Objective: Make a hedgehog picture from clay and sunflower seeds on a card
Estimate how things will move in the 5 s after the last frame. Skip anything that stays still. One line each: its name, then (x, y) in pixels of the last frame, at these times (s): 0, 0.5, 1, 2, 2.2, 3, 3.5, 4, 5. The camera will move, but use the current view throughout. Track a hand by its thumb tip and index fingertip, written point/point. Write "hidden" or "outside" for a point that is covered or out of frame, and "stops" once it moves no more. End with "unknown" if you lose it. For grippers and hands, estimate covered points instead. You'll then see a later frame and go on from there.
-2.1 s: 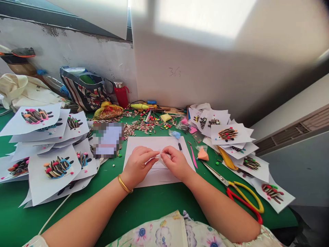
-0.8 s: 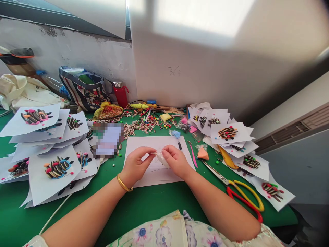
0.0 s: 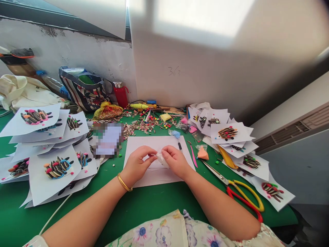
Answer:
small plastic bag of white clay: (161, 158) (165, 152) (161, 156) (175, 142) stops
small piece of white clay: hidden (152, 150) (155, 154) (151, 150) (154, 153) (159, 161) (157, 161) stops
left hand: (157, 156)/(157, 155) (151, 151)/(152, 147) (155, 155)/(157, 152) (153, 151)/(151, 150) (155, 153)/(151, 149) (159, 159)/(163, 162) (158, 157)/(156, 165) (158, 157)/(159, 163) (158, 157)/(158, 164)
right hand: (163, 152)/(161, 155) (167, 146)/(166, 150) (163, 154)/(161, 153) (175, 145)/(171, 137) (165, 153)/(160, 146) (157, 161)/(157, 151) (156, 163)/(155, 158) (157, 161)/(156, 156) (159, 161)/(156, 157)

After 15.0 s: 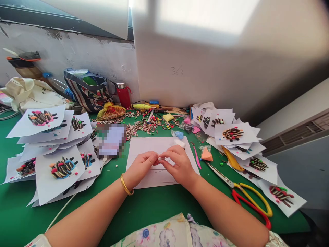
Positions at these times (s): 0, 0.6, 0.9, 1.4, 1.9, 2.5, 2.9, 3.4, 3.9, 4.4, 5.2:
left hand: (159, 154)/(161, 164) (159, 156)/(160, 160) (161, 157)/(160, 159) (162, 158)/(161, 159) (160, 156)/(160, 158) (161, 157)/(162, 158) (160, 157)/(161, 156) (161, 158)/(161, 152) (161, 159)/(160, 152) (161, 158)/(159, 153) (151, 159)/(155, 159)

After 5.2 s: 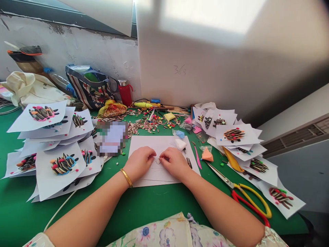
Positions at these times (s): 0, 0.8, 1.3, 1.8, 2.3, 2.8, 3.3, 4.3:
left hand: (152, 157)/(156, 157) (155, 159)/(159, 161) (154, 160)/(160, 158) (155, 161)/(161, 159) (155, 161)/(158, 161) (156, 165)/(159, 163) stops
right hand: (160, 159)/(160, 160) (164, 156)/(160, 157) (165, 160)/(160, 159) (165, 163)/(161, 165) (167, 165)/(165, 164) (167, 167)/(159, 159) (167, 165)/(159, 157) (167, 163)/(159, 156)

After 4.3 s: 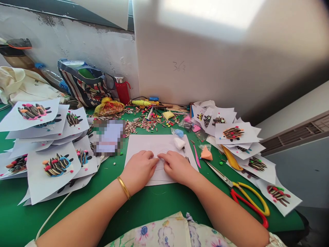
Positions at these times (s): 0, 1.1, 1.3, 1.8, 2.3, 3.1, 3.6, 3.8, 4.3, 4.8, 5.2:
right hand: (166, 162)/(158, 155) (165, 174)/(158, 161) (166, 174)/(159, 161) (167, 174)/(158, 159) (167, 170)/(159, 158) (167, 166)/(159, 155) (168, 167)/(158, 160) (170, 168)/(158, 159) (169, 172)/(157, 162) (169, 168)/(157, 163) (167, 168)/(156, 163)

